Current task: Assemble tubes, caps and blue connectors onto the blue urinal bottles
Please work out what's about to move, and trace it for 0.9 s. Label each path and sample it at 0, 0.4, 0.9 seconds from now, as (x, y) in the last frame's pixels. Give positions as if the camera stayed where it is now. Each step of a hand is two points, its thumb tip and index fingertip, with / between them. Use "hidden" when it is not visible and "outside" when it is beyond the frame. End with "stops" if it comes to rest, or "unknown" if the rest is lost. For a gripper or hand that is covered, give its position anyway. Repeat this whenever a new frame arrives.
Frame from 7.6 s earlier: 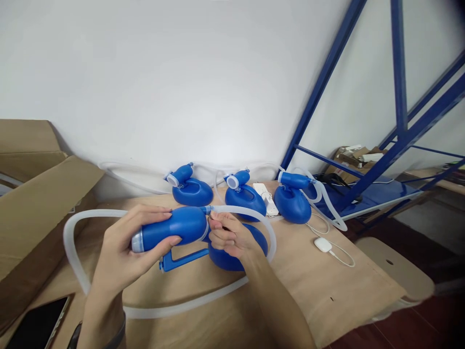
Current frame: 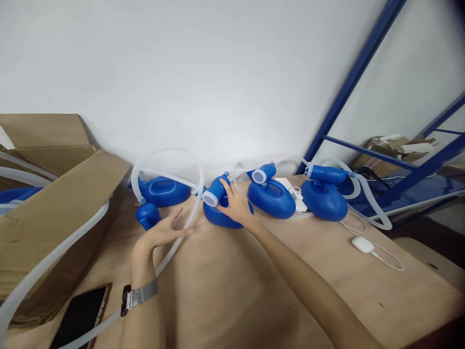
blue urinal bottle: (227, 213) (247, 241) (272, 260)
blue funnel connector with handle: (217, 191) (236, 211) (260, 238)
translucent corrugated tube with cap: (156, 152) (147, 174) (83, 174)
round translucent lid: (210, 199) (228, 225) (261, 260)
left hand: (192, 230)/(182, 209) (182, 217)/(183, 206) (157, 199)/(146, 193)
right hand: (215, 203)/(220, 178) (233, 229)/(239, 198) (263, 258)/(267, 218)

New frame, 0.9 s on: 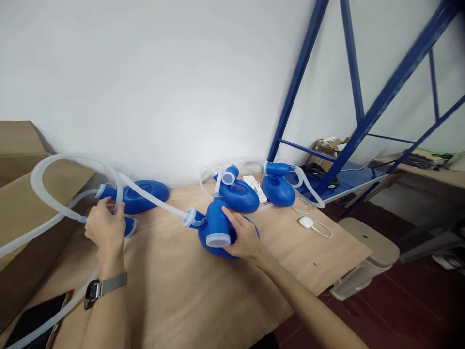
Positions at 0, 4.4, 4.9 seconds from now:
blue urinal bottle: (227, 238) (239, 250) (239, 250)
blue funnel connector with handle: (217, 222) (226, 230) (226, 230)
translucent corrugated tube with cap: (40, 179) (37, 291) (37, 291)
round translucent lid: (218, 239) (229, 251) (229, 251)
left hand: (124, 199)/(112, 195) (199, 273)/(207, 271) (174, 258)/(177, 266)

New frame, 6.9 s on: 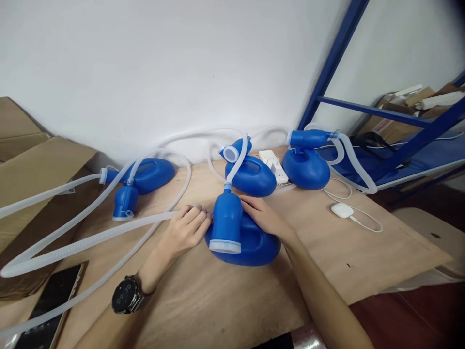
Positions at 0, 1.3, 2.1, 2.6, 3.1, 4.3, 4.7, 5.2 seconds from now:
blue urinal bottle: (247, 238) (231, 281) (214, 269) stops
blue funnel connector with handle: (227, 221) (227, 221) (228, 216) (228, 220) (230, 219) (180, 193) (118, 180) (85, 207)
translucent corrugated tube with cap: (29, 254) (71, 267) (82, 242) (88, 237) (90, 238) (89, 235) (75, 251) (69, 272)
round translucent lid: (225, 246) (225, 246) (230, 242) (230, 245) (234, 242) (156, 208) (42, 185) outside
left hand: (209, 217)/(210, 219) (194, 212)/(195, 207) (219, 229)/(220, 195) (229, 258)/(218, 192) (228, 257)/(216, 193) (195, 226)/(188, 212) (128, 191)/(169, 180) (178, 201)/(195, 192)
right hand: (235, 198)/(226, 199) (246, 207)/(232, 208) (216, 178)/(221, 178) (214, 183)/(219, 184) (213, 183)/(219, 185) (201, 159)/(204, 167) (187, 176)/(201, 176) (170, 193)/(202, 187)

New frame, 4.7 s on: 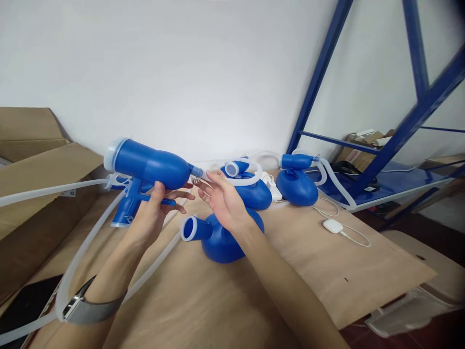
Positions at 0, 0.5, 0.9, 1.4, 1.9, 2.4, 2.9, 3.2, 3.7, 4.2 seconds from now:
blue funnel connector with handle: (153, 167) (129, 180) (107, 175) (120, 184) (131, 191) (168, 171) (173, 185) (179, 199) (189, 213) (198, 204)
translucent corrugated tube with cap: (98, 228) (94, 242) (80, 255) (34, 268) (41, 251) (44, 237) (56, 230) (58, 238) (80, 245) (98, 229)
round translucent lid: (113, 155) (73, 174) (37, 155) (68, 174) (82, 191) (127, 171) (137, 182) (141, 209) (148, 218) (174, 209)
left hand: (161, 175)/(185, 178) (198, 188)/(206, 189) (183, 186)/(183, 210) (179, 193)/(178, 213) (192, 194)/(203, 205) (145, 178)/(154, 172) (156, 172)/(149, 175) (168, 206)/(168, 185) (166, 225)/(171, 207) (183, 186)/(187, 195)
right hand: (204, 172)/(212, 176) (196, 177)/(215, 181) (184, 186)/(204, 189) (179, 190)/(178, 181) (189, 181)/(189, 178) (218, 164)/(217, 163) (227, 159)/(214, 163) (237, 168)/(222, 169) (239, 175)/(238, 174) (247, 159)/(239, 176)

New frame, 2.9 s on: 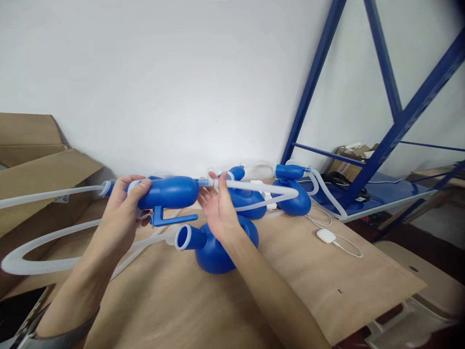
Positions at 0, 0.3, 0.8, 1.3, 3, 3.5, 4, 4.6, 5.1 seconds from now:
blue funnel connector with handle: (169, 193) (174, 206) (184, 221) (192, 212) (153, 206) (164, 198) (198, 188) (197, 198) (198, 208)
translucent corrugated tube with cap: (47, 238) (49, 245) (72, 253) (94, 237) (188, 187) (83, 242) stops
round translucent lid: (134, 190) (137, 216) (142, 225) (168, 217) hidden (133, 187) (175, 181) (180, 190) (179, 202)
left hand: (153, 180)/(146, 182) (164, 214)/(164, 193) (160, 232)/(166, 214) (179, 194)/(182, 203) (135, 185)/(114, 178) (146, 181)/(121, 194) (183, 185)/(175, 173) (177, 201)/(188, 192) (170, 207)/(181, 206)
right hand: (222, 169)/(210, 171) (232, 177)/(217, 178) (233, 183)/(232, 183) (242, 168)/(233, 185) (215, 180)/(182, 190) (165, 216)/(175, 173) (197, 196)/(200, 180) (194, 202)/(196, 193) (196, 203)/(207, 212)

